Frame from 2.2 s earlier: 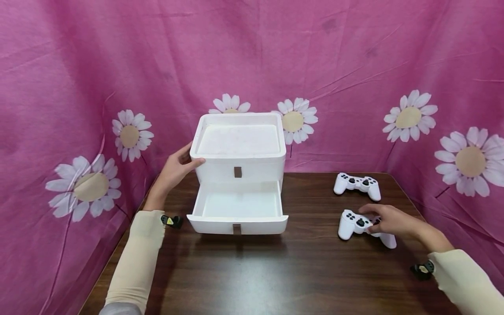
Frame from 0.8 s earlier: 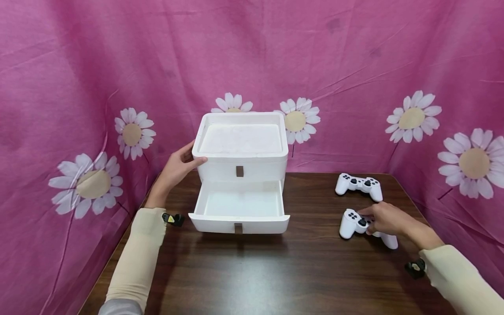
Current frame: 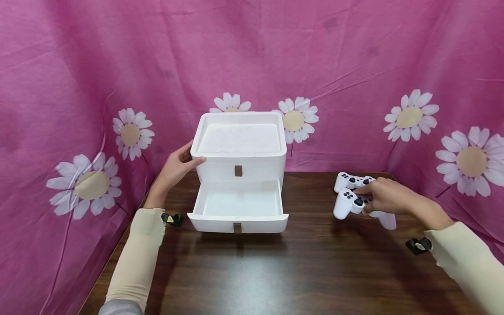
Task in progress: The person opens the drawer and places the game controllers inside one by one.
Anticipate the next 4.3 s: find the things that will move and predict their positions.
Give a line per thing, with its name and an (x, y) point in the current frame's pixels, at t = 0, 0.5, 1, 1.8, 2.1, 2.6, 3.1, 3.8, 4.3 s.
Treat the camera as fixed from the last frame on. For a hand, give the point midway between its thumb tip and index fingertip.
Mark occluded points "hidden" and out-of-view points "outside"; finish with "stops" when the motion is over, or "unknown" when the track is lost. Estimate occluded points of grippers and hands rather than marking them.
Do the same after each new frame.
white game controller: (365, 206) (356, 190) (338, 184) (294, 183) (277, 182) (258, 187) (247, 195) (243, 196) (240, 198)
right hand: (365, 206) (355, 193) (340, 191) (299, 186) (280, 188) (258, 190) (250, 198) (246, 198) (243, 201)

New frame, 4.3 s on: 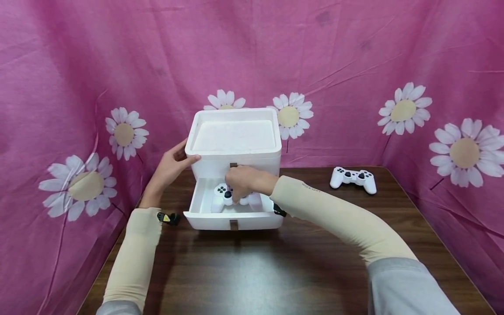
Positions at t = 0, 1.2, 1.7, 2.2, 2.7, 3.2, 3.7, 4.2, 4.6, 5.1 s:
right hand: (239, 198) (238, 194) (248, 188) (254, 202) (244, 224) (241, 239) (236, 238) (233, 237) (233, 236) (234, 229)

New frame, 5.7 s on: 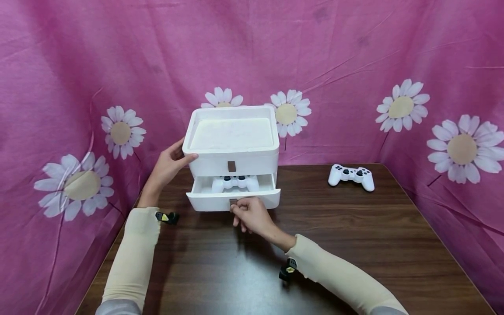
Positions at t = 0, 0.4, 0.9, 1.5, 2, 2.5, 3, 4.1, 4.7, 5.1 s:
white drawer with brown tab: (233, 200) (233, 192) (234, 187) (234, 183) stops
right hand: (236, 214) (236, 205) (237, 198) (237, 192) (237, 190) (239, 194) (240, 204) (236, 205) (238, 211) (238, 218)

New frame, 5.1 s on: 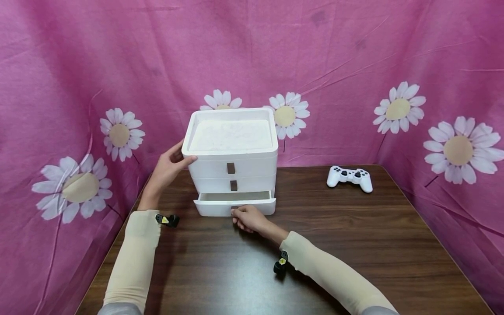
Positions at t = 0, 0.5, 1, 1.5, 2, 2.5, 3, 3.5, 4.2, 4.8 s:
white drawer with brown tab: (235, 208) (234, 217) (233, 227) (233, 233) stops
right hand: (237, 219) (236, 230) (235, 241) (235, 248) (237, 251) (264, 233) (303, 191) (334, 165) (350, 164) (356, 172)

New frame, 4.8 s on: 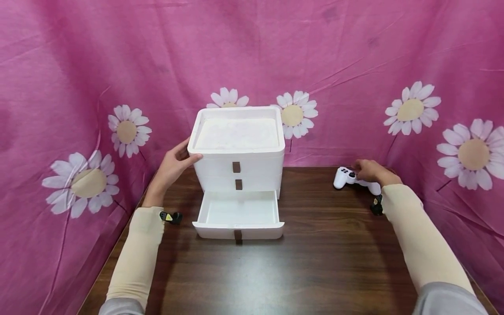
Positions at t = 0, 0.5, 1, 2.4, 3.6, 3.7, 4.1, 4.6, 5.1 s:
white game controller: (358, 179) (356, 180) (356, 183) (348, 180) (279, 185) (274, 185) (260, 188) (247, 193) (243, 201)
right hand: (364, 174) (363, 179) (363, 183) (348, 181) (284, 191) (280, 191) (263, 193) (250, 196) (245, 203)

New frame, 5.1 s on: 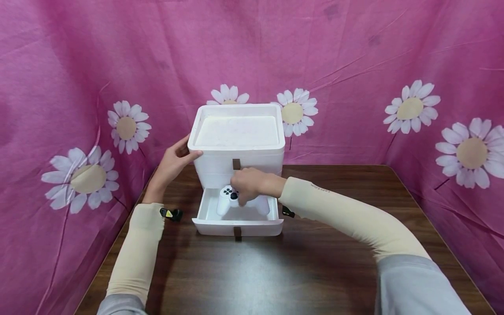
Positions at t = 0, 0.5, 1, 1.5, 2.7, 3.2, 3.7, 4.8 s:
right hand: (245, 200) (243, 204) (244, 208) (243, 208) (243, 215) (244, 236) (245, 246) (236, 242)

